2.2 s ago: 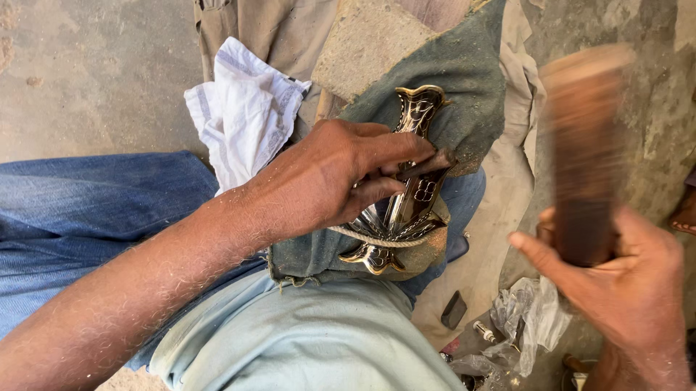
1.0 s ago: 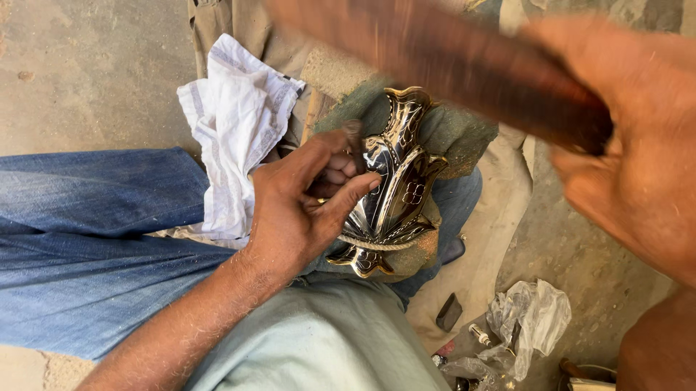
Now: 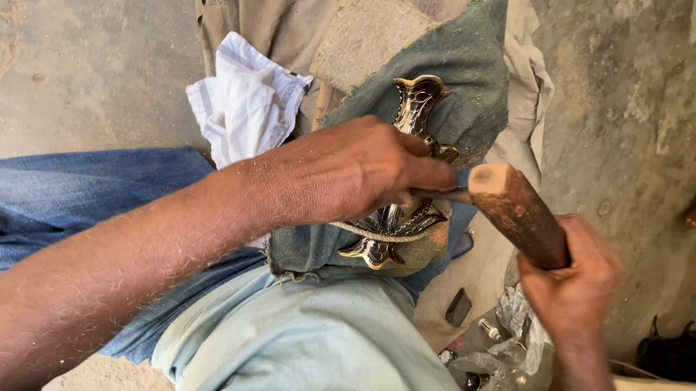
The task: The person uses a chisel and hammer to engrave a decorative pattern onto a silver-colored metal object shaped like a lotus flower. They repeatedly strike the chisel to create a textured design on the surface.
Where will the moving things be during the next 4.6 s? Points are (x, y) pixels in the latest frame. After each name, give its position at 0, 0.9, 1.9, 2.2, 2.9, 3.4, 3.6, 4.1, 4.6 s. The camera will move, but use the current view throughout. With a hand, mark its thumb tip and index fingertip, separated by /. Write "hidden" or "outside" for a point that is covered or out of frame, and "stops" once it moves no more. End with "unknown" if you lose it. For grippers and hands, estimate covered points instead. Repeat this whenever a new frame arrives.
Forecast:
wooden mallet stick: (522, 217) (501, 268) (557, 260) (587, 285) (530, 157) (615, 112) (596, 94) (557, 53) (562, 186)
small metal chisel: (440, 194) (421, 235) (449, 185) (448, 202) (426, 165) (377, 134) (348, 140) (372, 136) (444, 174)
left hand: (406, 187)/(454, 181) (403, 222)/(438, 230) (421, 204)/(472, 171) (425, 213)/(480, 197) (411, 183)/(441, 141) (383, 170)/(379, 123) (371, 161)/(340, 140) (379, 172)/(365, 130) (424, 194)/(464, 158)
right hand: (528, 244)/(539, 233) (507, 270)/(520, 256) (476, 256)/(497, 255) (504, 241)/(534, 252) (513, 217)/(540, 201) (568, 182)/(599, 153) (585, 169)/(617, 134) (580, 110)/(573, 69) (505, 226)/(529, 219)

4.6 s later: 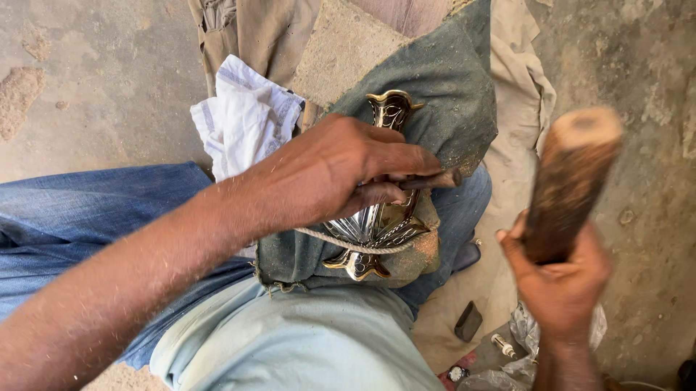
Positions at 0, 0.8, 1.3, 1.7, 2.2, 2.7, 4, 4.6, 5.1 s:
wooden mallet stick: (568, 190) (507, 190) (506, 71) (601, 48) (542, 103) (653, 196) (396, 82) (401, 51) (341, 63)
small metal chisel: (426, 181) (428, 178) (370, 138) (352, 138) (392, 133) (414, 142) (333, 133) (325, 136) (325, 141)
left hand: (407, 203)/(445, 165) (413, 194)/(450, 162) (373, 175)/(368, 128) (365, 170)/(346, 141) (385, 171)/(393, 116) (395, 173)/(417, 123) (357, 155)/(330, 145) (357, 154)/(324, 148) (358, 154)/(325, 159)
right hand: (509, 234)/(533, 227) (514, 223)/(534, 205) (563, 154)/(555, 100) (608, 65)/(578, 39) (528, 183)/(556, 145) (573, 191)/(620, 161) (530, 131)/(487, 46) (542, 124)/(515, 43) (495, 89)/outside

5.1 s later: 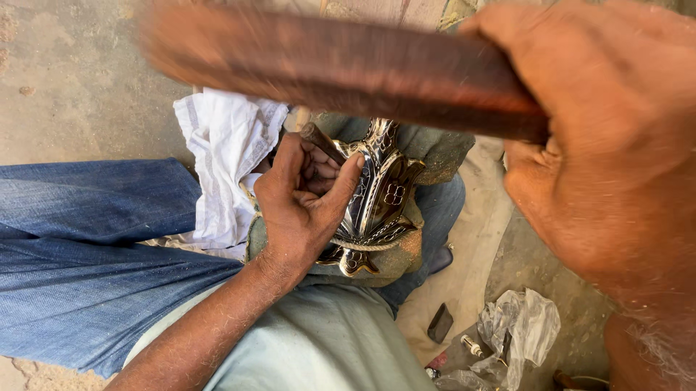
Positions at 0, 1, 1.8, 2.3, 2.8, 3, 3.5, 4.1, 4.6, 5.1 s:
wooden mallet stick: (359, 71) (636, 202) (601, 262) (572, 287) (565, 241) (519, 246) (503, 220) (545, 46) (546, 10) outside
small metal chisel: (325, 146) (406, 152) (436, 155) (420, 140) (435, 152) (435, 159) (425, 156) (372, 103) (343, 101) (316, 95)
left hand: (357, 159)/(325, 163) (397, 181)/(413, 136) (415, 176)/(447, 137) (400, 167)/(431, 128) (412, 168)/(452, 138) (412, 170)/(462, 145) (397, 159)/(440, 140) (373, 143)/(376, 86) (355, 139)/(339, 87) (345, 124)/(317, 98)
right hand: (500, 102)/(480, 19) (550, 216)/(577, 179) (498, 271)/(528, 262) (483, 265)/(505, 246) (465, 271)/(493, 249) (469, 267)/(494, 253) (473, 253)/(496, 245) (522, 134)/(529, 66) (504, 77)/(482, 8) (512, 36)/outside

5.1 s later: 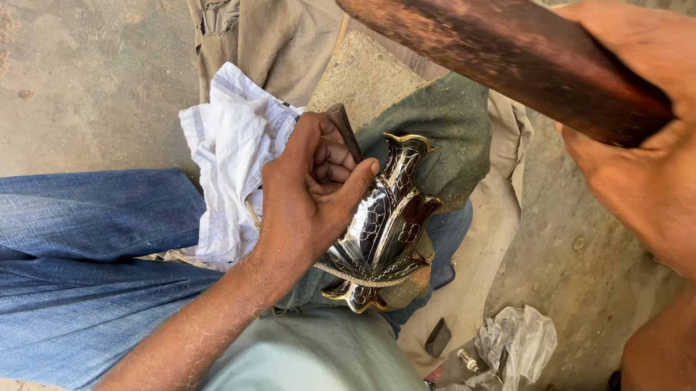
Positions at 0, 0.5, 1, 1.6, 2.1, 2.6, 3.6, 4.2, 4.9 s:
wooden mallet stick: (511, 54) (471, 32) (595, 83) (636, 244) (530, 269) (598, 269) (553, 84) (557, 66) (586, 86)
small metal chisel: (347, 134) (366, 127) (405, 134) (442, 170) (442, 202) (432, 190) (388, 133) (352, 133) (398, 136)
left hand: (373, 164)/(347, 136) (381, 169)/(362, 127) (402, 174)/(408, 122) (416, 196)/(460, 148) (407, 213)/(466, 191) (406, 206)/(456, 177) (389, 172)/(398, 118) (378, 163)/(349, 137) (399, 176)/(395, 126)
right hand: (553, 107)/(528, 45) (527, 75)/(523, 50) (558, 161)/(570, 114) (570, 282)/(601, 238) (473, 307)/(505, 286) (500, 292)/(520, 281) (543, 157)/(558, 100) (571, 136)/(580, 126) (557, 144)/(545, 110)

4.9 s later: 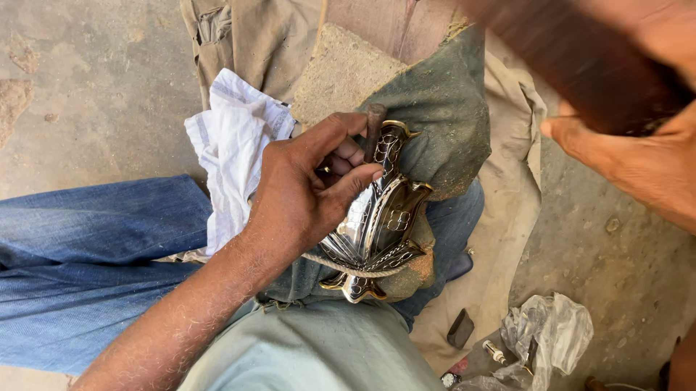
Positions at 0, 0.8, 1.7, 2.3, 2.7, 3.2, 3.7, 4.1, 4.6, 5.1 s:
wooden mallet stick: (571, 60) (636, 64) (447, 232) (504, 237) (608, 213) (487, 282) (497, 302) (511, 323) (465, 301) (505, 304)
small metal chisel: (373, 133) (351, 146) (333, 243) (378, 160) (394, 144) (445, 223) (434, 240) (428, 247) (418, 252) (450, 200)
lotus-shaped metal vase: (374, 215) (374, 215) (384, 235) (370, 234) stops
left hand: (379, 173)/(369, 123) (373, 176)/(346, 160) (328, 268)/(334, 233) (372, 201)/(379, 153) (395, 184)/(398, 148) (411, 228)/(473, 215) (425, 225)/(448, 238) (405, 232)/(440, 245) (405, 235)/(426, 252) (414, 204)/(453, 193)
right hand: (546, 125)/(529, 91) (542, 143)/(510, 76) (408, 275)/(427, 234) (463, 274)/(477, 239) (510, 258)/(550, 214) (427, 309)/(450, 292) (431, 304)/(449, 300) (435, 309)/(453, 309) (435, 301)/(460, 305) (434, 300)/(460, 290)

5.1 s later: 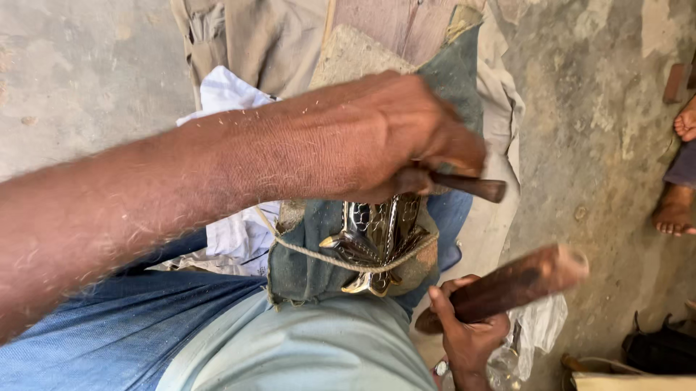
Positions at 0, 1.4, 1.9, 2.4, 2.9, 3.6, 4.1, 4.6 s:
wooden mallet stick: (506, 288) (495, 200) (587, 126) (508, 126) (543, 70) (626, 166) (519, 233) (522, 270)
small metal chisel: (465, 184) (427, 166) (406, 133) (392, 133) (363, 128) (409, 159) (423, 185) (418, 213)
left hand: (430, 189)/(468, 176) (405, 182)/(442, 151) (394, 164)/(413, 116) (386, 168)/(395, 122) (373, 166)/(362, 116) (398, 183)/(417, 146) (402, 204)/(445, 169) (401, 213)/(435, 205)
right hand: (437, 288)/(461, 277) (468, 257)/(489, 233) (528, 189)/(554, 164) (537, 183)/(531, 128) (528, 139)/(516, 114) (564, 223)/(570, 185) (477, 279)/(501, 253) (461, 276)/(486, 274)

